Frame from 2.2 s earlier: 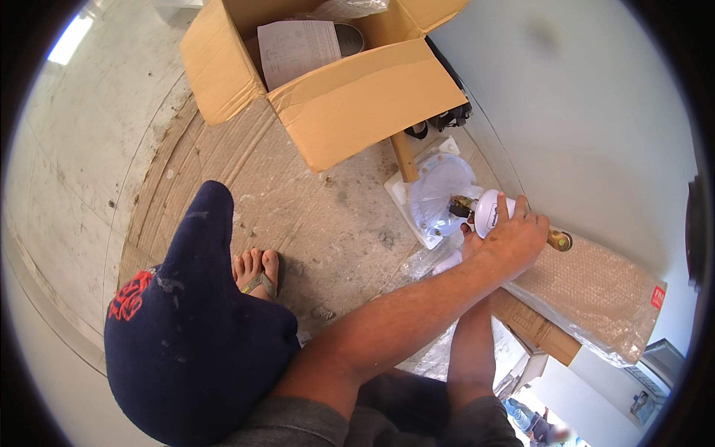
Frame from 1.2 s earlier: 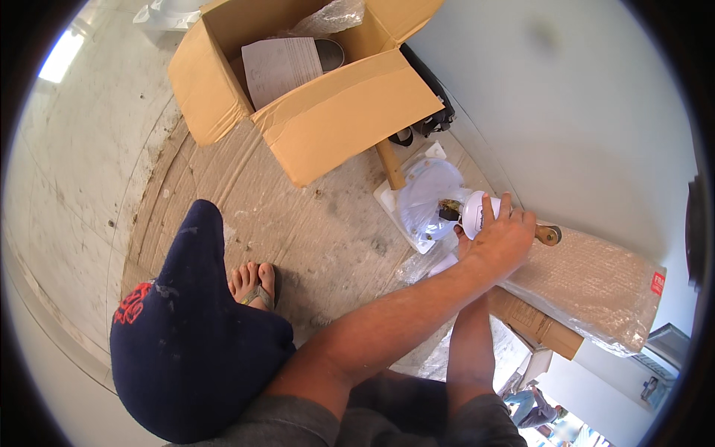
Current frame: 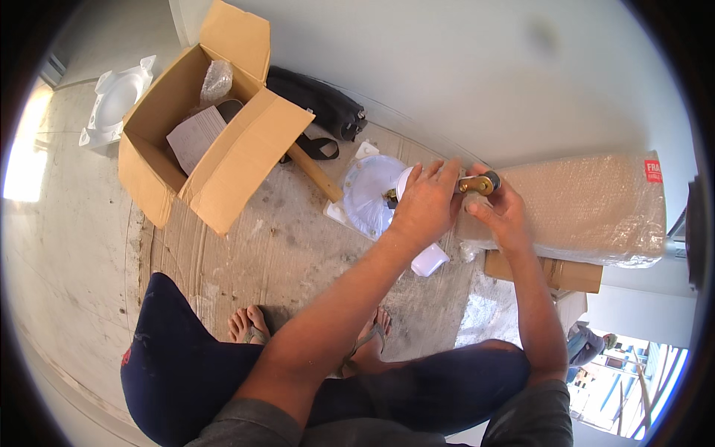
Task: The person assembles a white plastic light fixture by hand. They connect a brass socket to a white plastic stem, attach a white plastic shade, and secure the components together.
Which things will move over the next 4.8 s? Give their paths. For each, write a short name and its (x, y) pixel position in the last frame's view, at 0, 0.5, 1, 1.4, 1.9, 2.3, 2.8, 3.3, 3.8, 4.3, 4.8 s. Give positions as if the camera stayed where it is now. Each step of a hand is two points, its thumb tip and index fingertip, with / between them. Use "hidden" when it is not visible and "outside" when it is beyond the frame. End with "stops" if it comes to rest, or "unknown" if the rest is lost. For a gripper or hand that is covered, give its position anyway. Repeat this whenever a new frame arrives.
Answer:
white rod with brass shackle: (460, 187) (441, 185) (435, 190) (434, 191) (429, 187) (426, 186) (427, 188) (429, 189) (425, 190) (432, 184) (428, 184)
white canopy cup with logo: (410, 186) (436, 196) (420, 200) (410, 199) (408, 199) (409, 199) (409, 197) (406, 197) (405, 197) (417, 200) (401, 196)
left hand: (453, 196)/(455, 161) (413, 199)/(425, 165) (400, 210)/(406, 170) (389, 210)/(401, 174) (355, 190)/(366, 156) (391, 212)/(391, 170) (391, 215)/(389, 171) (388, 215)/(383, 171) (388, 213)/(381, 171) (416, 206)/(414, 175) (387, 216)/(379, 173)
right hand: (468, 206)/(474, 171) (443, 187)/(451, 177) (441, 186)/(449, 178) (443, 190)/(450, 180) (431, 197)/(437, 175) (432, 192)/(436, 183) (436, 193)/(439, 183) (441, 194)/(445, 179) (437, 199)/(441, 180) (440, 191)/(441, 178) (441, 187)/(443, 177)

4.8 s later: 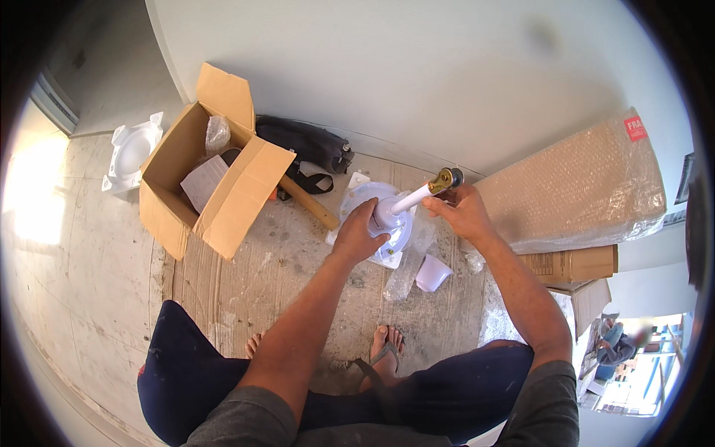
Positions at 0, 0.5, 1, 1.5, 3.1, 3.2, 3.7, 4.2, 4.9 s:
left hand: (386, 237)/(373, 198) (379, 234)/(368, 200) (377, 236)/(368, 208) (377, 235)/(369, 210) (392, 235)/(380, 202) (398, 227)/(391, 198) (396, 223)/(393, 200) (396, 228)/(386, 195) (387, 232)/(370, 198)
right hand: (424, 200)/(427, 191) (422, 206)/(425, 195) (422, 211)/(423, 189) (421, 214)/(422, 194) (422, 209)/(424, 196) (421, 206)/(423, 193) (422, 205)/(424, 194) (433, 221)/(434, 203) (444, 237)/(445, 223)

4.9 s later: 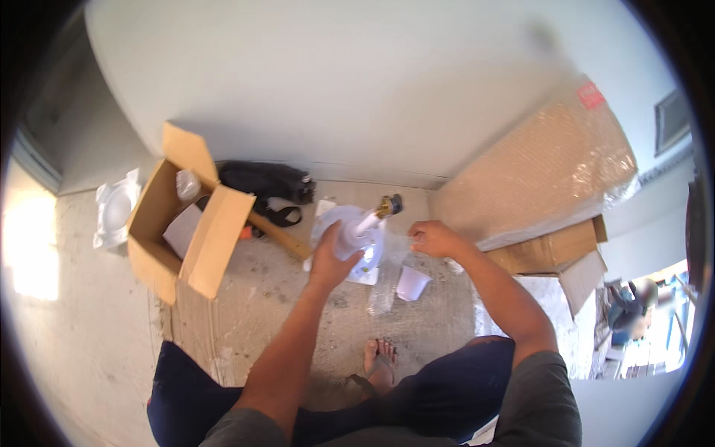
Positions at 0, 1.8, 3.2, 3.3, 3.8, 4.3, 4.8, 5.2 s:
white rod with brass shackle: (369, 221) (369, 221) (353, 219) (364, 218) (375, 212) (373, 210) (378, 213) (377, 215)
white canopy cup with logo: (354, 236) (359, 230) (348, 231) (353, 228) (360, 222) (359, 219) (367, 222) (367, 223)
left hand: (354, 253)/(333, 223) outside (352, 245)/(338, 207) (353, 241)/(342, 199) (358, 232)/(339, 188) (362, 225)/(338, 190) (370, 225)/(349, 188) (368, 226)/(349, 189)
right hand: (412, 247)/(411, 233) (345, 312)/(347, 306) (352, 239)/(345, 229) (354, 237)/(348, 229) (345, 241)/(341, 237) (344, 239)/(344, 234) (348, 235)/(344, 232) (353, 238)/(356, 230)

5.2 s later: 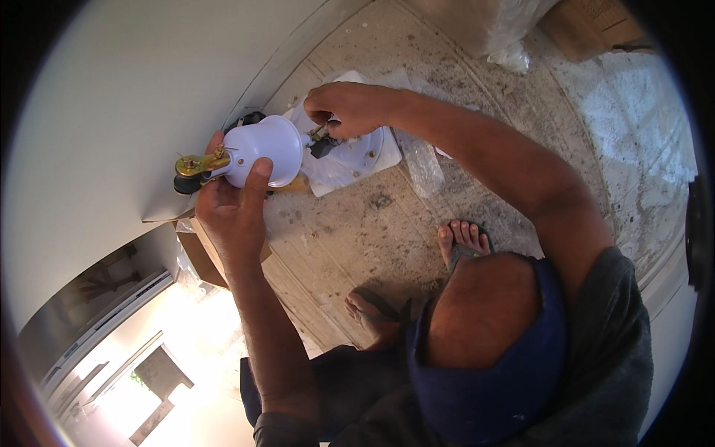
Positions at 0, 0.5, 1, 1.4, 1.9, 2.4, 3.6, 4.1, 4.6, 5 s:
white rod with brass shackle: (231, 163) (220, 167) (246, 179) (260, 195) (252, 214) (226, 251) (284, 214) (289, 243) (278, 250) (277, 258)
white canopy cup with logo: (264, 153) (258, 153) (207, 196) (251, 200) (269, 211) (411, 230) (379, 256) stops
plain white canopy cup: (459, 121) (459, 121) (459, 121) (459, 121) (459, 121) (459, 121) (385, 188) (402, 182) (396, 192) (402, 195)
small metal bolt: (320, 130) (347, 96) hidden hidden hidden hidden hidden (363, 102) stops
left hand: (263, 160)/(224, 136) (219, 153)/(211, 139) (169, 204)/(197, 173) (220, 196)/(248, 177) (197, 233)/(218, 219) (178, 260)/(193, 248) (232, 222)/(253, 191) (260, 257)/(254, 217) (250, 270)/(245, 223) (254, 284)/(246, 235)
right hand: (331, 129)/(325, 119) (356, 100)/(358, 88) (397, 85)/(397, 73) (303, 209)/(280, 144) (333, 215)/(300, 159) (441, 239)/(433, 194) (409, 226)/(387, 163) (412, 233)/(393, 158) (407, 232)/(386, 161) (411, 235)/(386, 164)

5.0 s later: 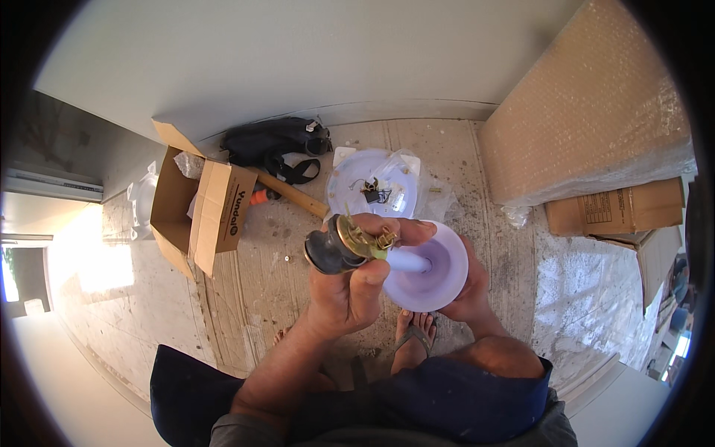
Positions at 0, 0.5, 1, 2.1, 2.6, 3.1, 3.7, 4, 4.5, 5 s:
white rod with brass shackle: (397, 258) (392, 239) (385, 218) (415, 262) (410, 271) (419, 257) (393, 256) (335, 221) (309, 224) (312, 228)
white canopy cup with logo: (423, 297) (423, 297) (423, 297) (423, 297) (423, 297) (423, 297) (423, 297) (423, 297) (434, 287) (410, 273)
plain white canopy cup: (425, 266) (408, 255) (407, 244) (387, 232) (382, 241) (401, 239) (347, 210) (275, 180) (242, 189) (206, 183)
left hand: (380, 267)/(391, 226) (372, 215)/(387, 203) (376, 224)/(390, 209) (364, 217)/(368, 211) (367, 239)/(367, 225) (394, 249)/(398, 226) (384, 242)/(393, 233) (320, 194)/(337, 197) (278, 193)/(292, 203) (253, 191)/(276, 200)
right hand: (421, 296)/(431, 240) (415, 294)/(423, 237) (420, 266)/(417, 230) (401, 269)/(408, 240) (398, 278)/(400, 257) (409, 282)/(409, 258) (388, 262)/(380, 228) (427, 265)/(432, 224) (433, 306)/(443, 259) (403, 299)/(415, 243)

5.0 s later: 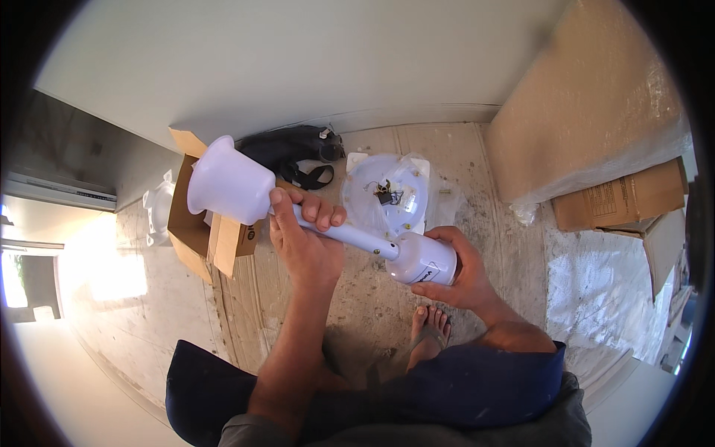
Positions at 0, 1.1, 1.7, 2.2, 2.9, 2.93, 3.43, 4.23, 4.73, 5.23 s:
white rod with brass shackle: (330, 227) (330, 215) (292, 191) (357, 118) (411, 115) (415, 109) (439, 117) (435, 134) (448, 141) (431, 136)
white canopy cup with logo: (422, 260) (382, 237) (330, 203) (381, 160) (393, 170) (393, 169) (386, 172) (378, 180) (380, 187) (374, 186)
plain white canopy cup: (231, 183) (289, 189) (231, 173) (326, 59) (406, 55) (414, 56) (467, 62) (468, 93) (495, 113) (468, 93)
left hand: (274, 193)/(295, 201) (305, 194)/(328, 201) (269, 171)/(288, 178) (359, 85)/(367, 112) (378, 98)/(401, 123) (383, 104)/(404, 123) (411, 157)/(403, 123) (406, 165)/(403, 130) (413, 169)/(403, 141) (411, 166)/(399, 159)
right hand: (417, 294)/(427, 240) (392, 267)/(399, 237) (410, 245)/(411, 229) (420, 107)/(409, 120) (403, 101)/(403, 104) (413, 98)/(414, 101) (439, 115)/(441, 104) (436, 135)/(441, 119) (449, 147)/(457, 123) (436, 139)/(441, 111)

